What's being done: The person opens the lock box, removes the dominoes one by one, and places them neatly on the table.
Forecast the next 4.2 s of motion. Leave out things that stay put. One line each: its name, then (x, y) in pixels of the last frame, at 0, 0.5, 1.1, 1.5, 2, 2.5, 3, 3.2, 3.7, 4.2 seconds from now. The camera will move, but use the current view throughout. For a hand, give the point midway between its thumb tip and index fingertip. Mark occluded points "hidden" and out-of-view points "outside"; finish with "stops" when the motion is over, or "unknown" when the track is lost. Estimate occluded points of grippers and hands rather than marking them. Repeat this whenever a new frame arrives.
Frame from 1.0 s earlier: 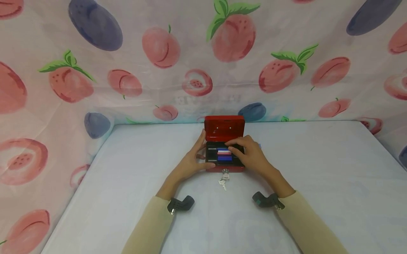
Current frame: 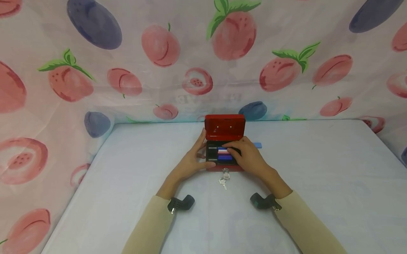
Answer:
dark blue domino: (223, 148) (223, 148) (224, 147) (232, 140) (251, 137) (261, 136) (268, 137) (270, 137) (271, 140) (270, 143)
right hand: (226, 149) (226, 149) (227, 145) (233, 137) (253, 134) (263, 132) (269, 133) (271, 134) (273, 137) (272, 141)

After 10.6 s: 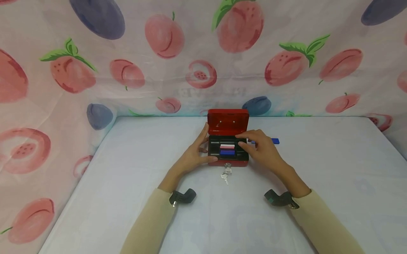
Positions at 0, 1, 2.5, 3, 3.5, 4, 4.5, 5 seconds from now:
white domino: (227, 146) (225, 145) (226, 144) (226, 144) (226, 143) (236, 138) (246, 138) (254, 137)
right hand: (239, 141) (228, 146) (229, 144) (229, 144) (230, 143) (238, 137) (248, 135) (255, 136)

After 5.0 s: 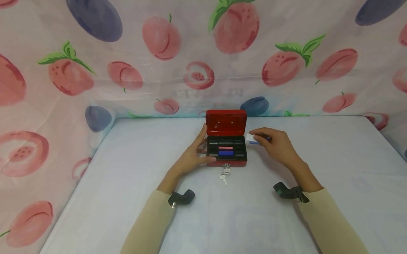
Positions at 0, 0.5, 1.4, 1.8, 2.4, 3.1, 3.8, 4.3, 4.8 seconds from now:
white domino: (252, 138) (255, 145) stops
right hand: (253, 136) (256, 143) (258, 148) (259, 148) stops

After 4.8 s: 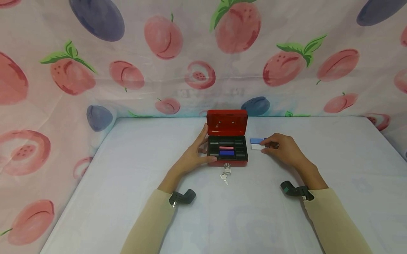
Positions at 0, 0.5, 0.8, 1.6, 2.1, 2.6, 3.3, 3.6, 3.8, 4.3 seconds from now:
right hand: (263, 148) (263, 148) (263, 147) (263, 147) (263, 147) (259, 138) (246, 140) (239, 144) (234, 147) (229, 148)

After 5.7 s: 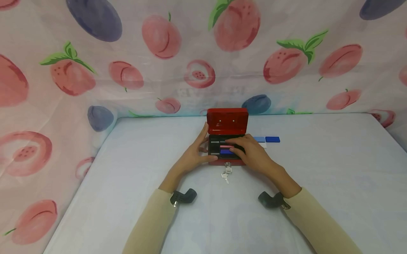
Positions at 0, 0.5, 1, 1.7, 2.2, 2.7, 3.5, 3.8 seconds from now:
pink domino: (226, 147) (226, 148) (227, 147) (235, 140) (246, 135) (255, 133) (267, 135) (271, 137)
right hand: (229, 146) (228, 147) (229, 147) (238, 140) (249, 135) (259, 132) (269, 134) (274, 135)

